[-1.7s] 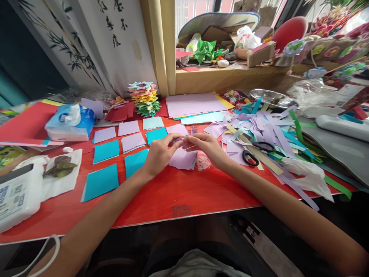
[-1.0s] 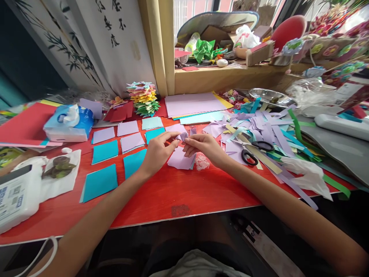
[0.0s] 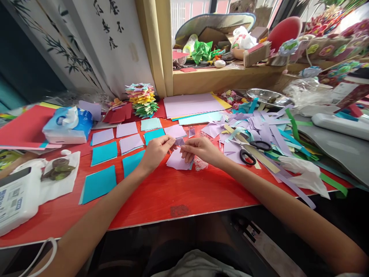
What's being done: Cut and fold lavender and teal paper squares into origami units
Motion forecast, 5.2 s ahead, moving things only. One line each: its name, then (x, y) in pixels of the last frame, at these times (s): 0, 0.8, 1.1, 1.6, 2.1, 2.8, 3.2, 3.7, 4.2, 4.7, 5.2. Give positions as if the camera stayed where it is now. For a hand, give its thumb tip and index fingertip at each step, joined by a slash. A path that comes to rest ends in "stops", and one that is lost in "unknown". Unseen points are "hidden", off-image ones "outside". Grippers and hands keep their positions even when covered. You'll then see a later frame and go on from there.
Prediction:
small folded lavender origami unit: (179, 142) (180, 151) (180, 152) (185, 136) (195, 140) (194, 143) hidden hidden hidden hidden hidden
lavender paper square: (179, 161) (179, 161) (179, 161) (179, 161) (179, 161) (184, 160) (183, 159) (182, 150) (183, 147) (187, 148) (188, 149)
left hand: (177, 139)/(177, 148) (183, 147)/(182, 154) (182, 148)/(181, 156) (180, 141)/(184, 133) (174, 142)/(179, 141) (187, 171)/(186, 151) (183, 160)/(187, 149) (175, 142)/(176, 135) (173, 142)/(177, 141) (178, 149)/(182, 146) (179, 151)/(185, 146)
right hand: (180, 147)/(183, 155) (182, 153)/(183, 159) (183, 153)/(183, 161) (192, 134)/(193, 142) (200, 134)/(207, 144) (191, 145)/(198, 154) (189, 152)/(192, 155) (188, 142)/(187, 143) (185, 137)/(181, 142) (185, 140)/(180, 143) (186, 141)/(180, 142)

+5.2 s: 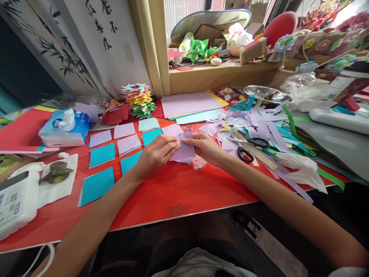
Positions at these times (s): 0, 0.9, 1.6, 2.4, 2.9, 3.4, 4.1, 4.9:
left hand: (176, 150)/(182, 145) (176, 142)/(177, 136) (176, 141)/(174, 132) (177, 141)/(176, 144) (173, 139)/(176, 142) (174, 136)/(176, 140) (174, 139)/(176, 139) (176, 138)/(177, 143)
right hand: (182, 140)/(177, 141) (180, 147)/(177, 146) (181, 146)/(179, 148) (181, 143)/(177, 144) (185, 142)/(174, 136) (185, 141)/(174, 135) (186, 142)/(174, 138) (184, 138)/(176, 135)

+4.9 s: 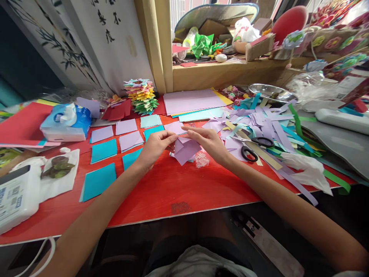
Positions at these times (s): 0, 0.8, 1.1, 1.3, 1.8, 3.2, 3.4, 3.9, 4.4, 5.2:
lavender paper square: (186, 148) (184, 152) (184, 152) (184, 152) (184, 155) (187, 138) (187, 139) (185, 143) (185, 145) (186, 148)
left hand: (180, 135)/(180, 140) (182, 144)/(182, 139) (182, 144)/(183, 139) (182, 143)/(183, 139) (183, 139)/(181, 146) (180, 139)/(178, 141) (184, 142)/(181, 144) (184, 139)/(183, 142) (182, 137)/(185, 142) (185, 143)/(184, 148)
right hand: (188, 135)/(179, 132) (184, 140)/(182, 147) (184, 141)/(181, 145) (184, 141)/(181, 146) (182, 144)/(182, 149) (185, 142)/(182, 139) (187, 139)/(182, 136) (191, 138)/(178, 133) (188, 138)/(178, 136) (185, 140)/(179, 141)

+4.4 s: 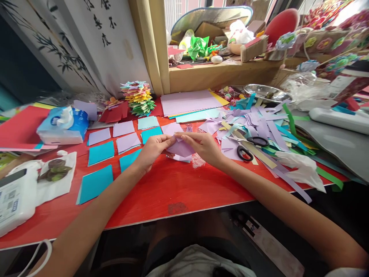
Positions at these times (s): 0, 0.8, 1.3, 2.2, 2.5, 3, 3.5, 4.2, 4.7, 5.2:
lavender paper square: (180, 146) (182, 149) (181, 151) (181, 134) (181, 138) (180, 140) (181, 141) (182, 145) (179, 138) (179, 140)
left hand: (178, 138)/(180, 143) (181, 144)/(180, 149) (180, 142)/(178, 143) (172, 135)/(172, 139) (178, 141)/(177, 144) (176, 138)/(176, 140) (175, 137)/(177, 132) (178, 140)/(178, 137) (173, 138)/(171, 136) (176, 139)/(175, 138)
right hand: (183, 139)/(174, 137) (180, 141)/(175, 142) (180, 143)/(179, 149) (181, 137)/(180, 141) (179, 142)/(180, 147) (183, 137)/(186, 143) (186, 135)/(180, 130) (185, 135)/(181, 132) (184, 136)/(179, 138) (183, 137)/(179, 140)

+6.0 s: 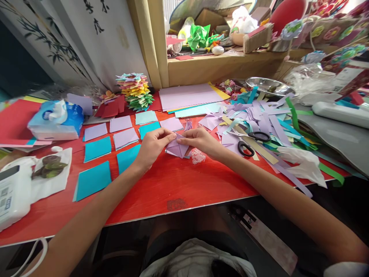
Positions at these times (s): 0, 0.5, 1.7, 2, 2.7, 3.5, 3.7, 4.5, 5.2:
lavender paper square: (178, 144) (180, 141) (176, 133) (181, 139) (177, 141) (177, 139) (177, 136) stops
left hand: (177, 134)/(177, 139) (177, 133)/(176, 140) (171, 132)/(171, 121) (177, 138)/(182, 128) (177, 136)/(176, 138) (179, 136)/(175, 142) (179, 137)/(174, 143) (174, 134)/(173, 130) (174, 134)/(174, 131)
right hand: (178, 141)/(184, 147) (180, 136)/(183, 143) (181, 136)/(175, 126) (180, 133)/(181, 135) (177, 138)/(178, 146) (178, 137)/(179, 145) (179, 134)/(181, 143) (184, 131)/(184, 128) (183, 131)/(183, 129)

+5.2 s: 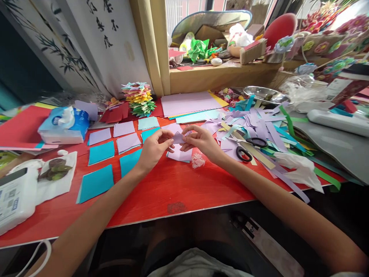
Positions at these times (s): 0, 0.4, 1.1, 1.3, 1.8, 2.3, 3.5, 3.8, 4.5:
left hand: (175, 139)/(175, 136) (173, 138)/(173, 137) (173, 141)/(178, 140) (177, 140)/(177, 139) (179, 142)/(175, 142) (175, 141)/(176, 132) (177, 144)/(182, 138) (177, 140)/(180, 136) (178, 140)/(178, 144)
right hand: (183, 137)/(184, 135) (184, 137)/(178, 132) (181, 138)/(181, 139) (181, 138)/(181, 139) (181, 139)/(180, 140) (181, 138)/(179, 132) (181, 139)/(177, 143) (180, 137)/(174, 142) (178, 143)/(180, 152)

